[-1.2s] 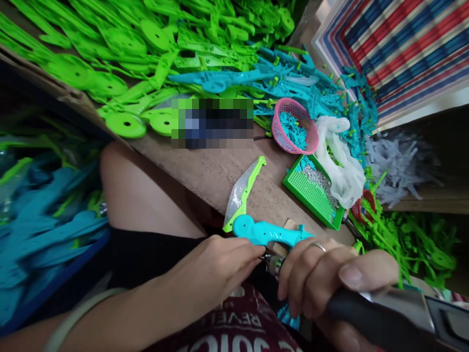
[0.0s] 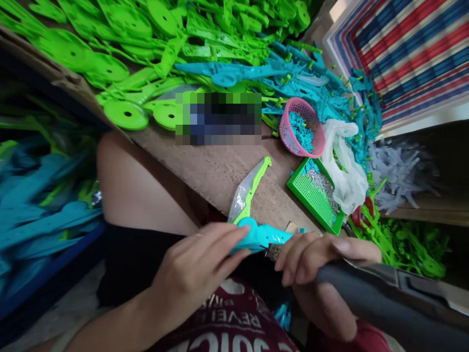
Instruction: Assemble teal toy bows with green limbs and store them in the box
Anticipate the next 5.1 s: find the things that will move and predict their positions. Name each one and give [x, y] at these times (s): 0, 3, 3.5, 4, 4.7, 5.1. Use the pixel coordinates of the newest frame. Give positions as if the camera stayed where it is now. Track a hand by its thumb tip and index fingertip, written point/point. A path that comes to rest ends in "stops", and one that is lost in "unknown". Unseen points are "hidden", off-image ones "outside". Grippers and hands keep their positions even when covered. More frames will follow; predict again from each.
teal toy bow with green limbs: [275, 237] [299, 246] stops
gray electric screwdriver: [381, 298] hidden [370, 188] [370, 188] [367, 170] [368, 172]

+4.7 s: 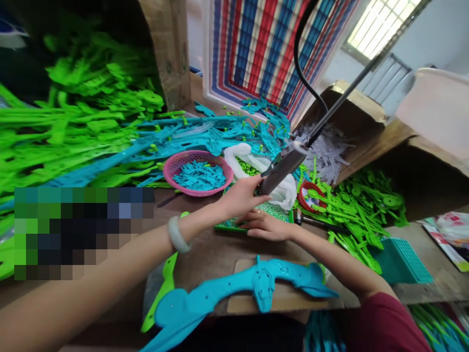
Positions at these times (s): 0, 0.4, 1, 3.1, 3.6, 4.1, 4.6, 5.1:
teal toy bow with green limbs: [263, 282] [263, 282] [263, 282] [188, 307] [181, 304] [246, 300] [276, 272] [278, 282]
gray electric screwdriver: [281, 168] [285, 169] [288, 172] hidden outside [327, 199] [313, 189] [313, 189]
left hand: [268, 199]/[268, 190] [273, 199]/[273, 190] [282, 202]/[281, 193] [134, 339]/[171, 345] [129, 351]/outside unknown
right hand: [252, 234]/[244, 235] [245, 223]/[254, 229] [248, 217]/[261, 228] unknown

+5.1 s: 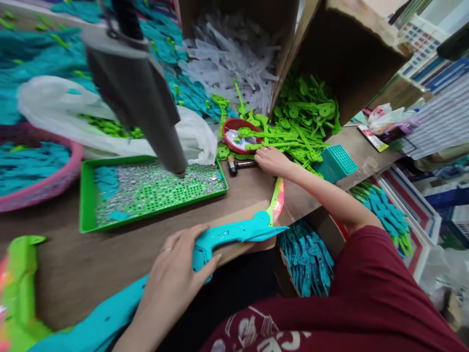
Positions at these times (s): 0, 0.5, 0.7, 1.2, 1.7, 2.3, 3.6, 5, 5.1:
teal toy bow with green limbs: [202, 250] [192, 265] [193, 262] [196, 258] [173, 288] [113, 348] [149, 319] [194, 258] [196, 250]
small hammer with black handle: [251, 163] [303, 171] [296, 185] [293, 230] [158, 256] outside outside [265, 183] [265, 183]
left hand: [214, 252]/[205, 230] [241, 252]/[255, 228] [250, 245]/[262, 224] [253, 239]/[255, 227] outside outside outside [207, 311]/[202, 282] [214, 288]/[208, 262]
right hand: [258, 160]/[257, 162] [304, 182]/[296, 166] [302, 197]/[294, 182] [302, 245]/[293, 223] [189, 259]/[162, 243] outside outside [252, 158]/[252, 160] [245, 145]/[246, 149]

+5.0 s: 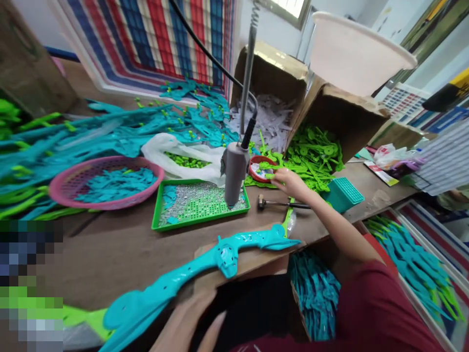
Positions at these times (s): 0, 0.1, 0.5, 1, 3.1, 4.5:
teal toy bow with green limbs: [226, 256] [228, 250] [233, 244] [228, 253] [221, 269] [222, 263]
left hand: [233, 302]/[231, 278] [239, 284]/[236, 263] [247, 241]/[236, 237] [246, 256]/[240, 235] [242, 282]/[232, 256] [230, 270]/[235, 256]
right hand: [272, 183]/[272, 185] [267, 174]/[267, 176] [261, 166]/[260, 167] [262, 169]/[261, 170] unknown

